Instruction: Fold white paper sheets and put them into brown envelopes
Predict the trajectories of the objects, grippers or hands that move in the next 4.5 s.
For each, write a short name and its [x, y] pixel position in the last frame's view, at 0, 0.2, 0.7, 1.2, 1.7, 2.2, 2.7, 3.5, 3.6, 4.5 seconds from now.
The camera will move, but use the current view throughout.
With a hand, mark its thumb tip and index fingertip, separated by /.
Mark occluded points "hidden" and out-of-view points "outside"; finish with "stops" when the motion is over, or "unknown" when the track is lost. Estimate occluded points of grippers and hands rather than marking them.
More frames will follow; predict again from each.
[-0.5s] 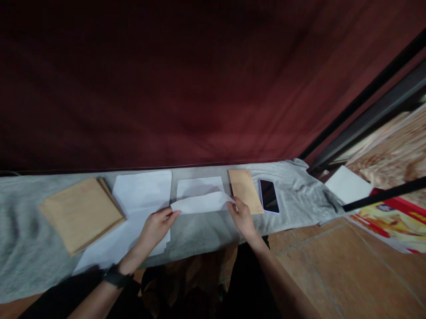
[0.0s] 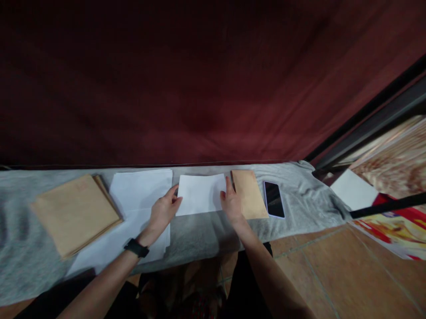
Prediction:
left hand: [180, 198]/[178, 187] [180, 199]/[178, 185] [182, 200]/[184, 193] [180, 201]/[183, 196] [215, 193]/[207, 182] [197, 194]/[190, 183] [194, 195]/[189, 184] [196, 195]/[189, 184] [196, 195]/[189, 184] [207, 206]/[197, 192]
right hand: [224, 193]/[227, 178] [223, 194]/[225, 180] [202, 196]/[203, 184] [208, 196]/[211, 185] [213, 198]/[211, 185] [209, 197]/[212, 185] [197, 193]/[199, 183] [205, 200]/[206, 188] [206, 202]/[206, 190] [214, 203]/[218, 190]

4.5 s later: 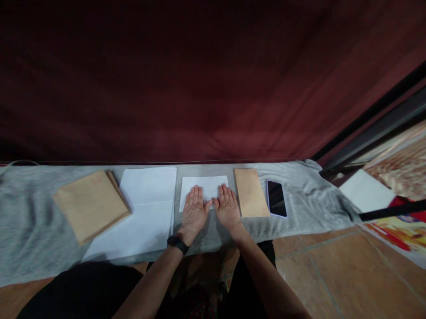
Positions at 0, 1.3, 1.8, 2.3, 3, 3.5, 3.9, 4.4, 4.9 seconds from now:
white paper sheet: [206, 193] [205, 193] [209, 180] [208, 196] [206, 201] stops
left hand: [210, 202]/[200, 189] [181, 214]/[190, 209] [176, 194]/[167, 182] [186, 208]/[180, 192] [184, 197]/[186, 180] [201, 206]/[205, 191] [205, 201]/[200, 188] [201, 203]/[199, 189] [204, 200]/[200, 185]
right hand: [216, 200]/[220, 188] [206, 207]/[209, 191] [217, 182]/[213, 179] [222, 196]/[223, 193] [223, 209]/[224, 197] [211, 205]/[210, 192] [211, 205]/[211, 193] [208, 198]/[207, 188] [215, 199]/[218, 187]

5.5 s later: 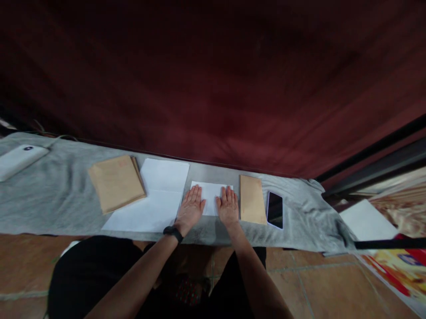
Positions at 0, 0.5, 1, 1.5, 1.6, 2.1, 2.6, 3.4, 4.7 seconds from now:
left hand: [203, 201]/[201, 188] [210, 212]/[213, 199] [210, 213]/[212, 200] [205, 211]/[202, 197] [204, 211]/[200, 197] [204, 211]/[200, 197] [204, 209]/[203, 195] [203, 204]/[198, 190] [208, 220]/[207, 205]
right hand: [219, 199]/[224, 188] [219, 199]/[224, 189] [212, 201]/[211, 192] [221, 206]/[227, 194] [222, 206]/[228, 195] [219, 199]/[222, 189] [217, 199]/[219, 188] [215, 200]/[217, 190] [224, 203]/[222, 205]

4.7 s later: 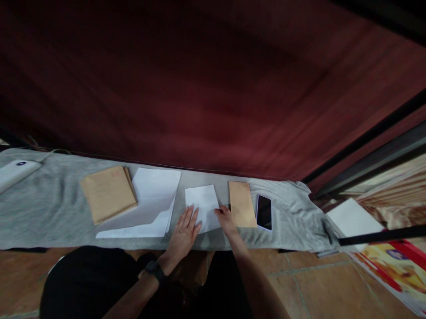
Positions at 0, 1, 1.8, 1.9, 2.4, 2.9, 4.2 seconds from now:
white paper sheet: [203, 207] [201, 209] [203, 209] [203, 210] [203, 210] [202, 210] [201, 216]
left hand: [199, 226]/[198, 211] [204, 235]/[209, 221] [199, 239]/[198, 221] [197, 242]/[195, 223] [209, 211]/[205, 198] [198, 206]/[192, 194] [188, 235]/[192, 231]
right hand: [215, 209]/[213, 211] [195, 197]/[194, 189] [209, 234]/[211, 218] [211, 237]/[213, 220] [212, 238]/[214, 221] [212, 238]/[214, 221] [218, 235]/[213, 232]

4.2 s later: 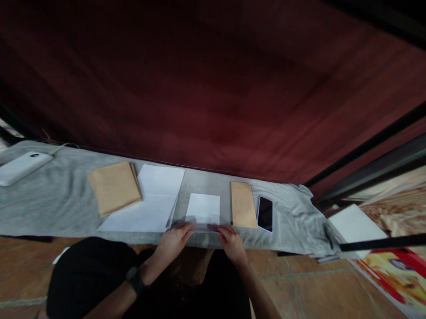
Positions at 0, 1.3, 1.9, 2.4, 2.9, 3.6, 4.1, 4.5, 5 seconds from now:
white paper sheet: [203, 214] [205, 206] stops
left hand: [190, 231]/[194, 228] [193, 202]/[189, 203] [192, 201]/[189, 202] [207, 207]/[207, 198] [200, 211]/[200, 198] [200, 211]/[200, 198] [195, 211]/[191, 199] [202, 218]/[200, 205] [193, 211]/[190, 201]
right hand: [219, 233]/[214, 230] [219, 204]/[222, 203] [205, 210]/[208, 199] [208, 212]/[208, 199] [207, 209]/[208, 199] [206, 209]/[210, 198] [210, 210]/[215, 199] stops

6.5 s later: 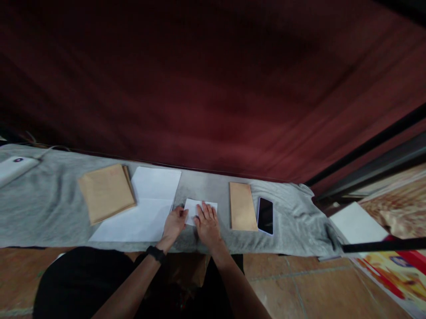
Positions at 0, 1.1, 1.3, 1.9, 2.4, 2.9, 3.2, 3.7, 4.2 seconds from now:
left hand: [187, 210]/[187, 214] [203, 215]/[198, 202] [198, 216]/[192, 203] [197, 217]/[191, 203] [197, 217]/[192, 203] [193, 218]/[195, 205] [193, 218]/[193, 204] [192, 223]/[187, 208] [199, 227]/[194, 213]
right hand: [195, 218]/[197, 206] [207, 219]/[210, 206] [206, 219]/[211, 206] [206, 219]/[211, 206] [207, 219]/[211, 206] [197, 215]/[198, 205] [198, 217]/[202, 205] [207, 220]/[214, 207] [207, 220]/[215, 206]

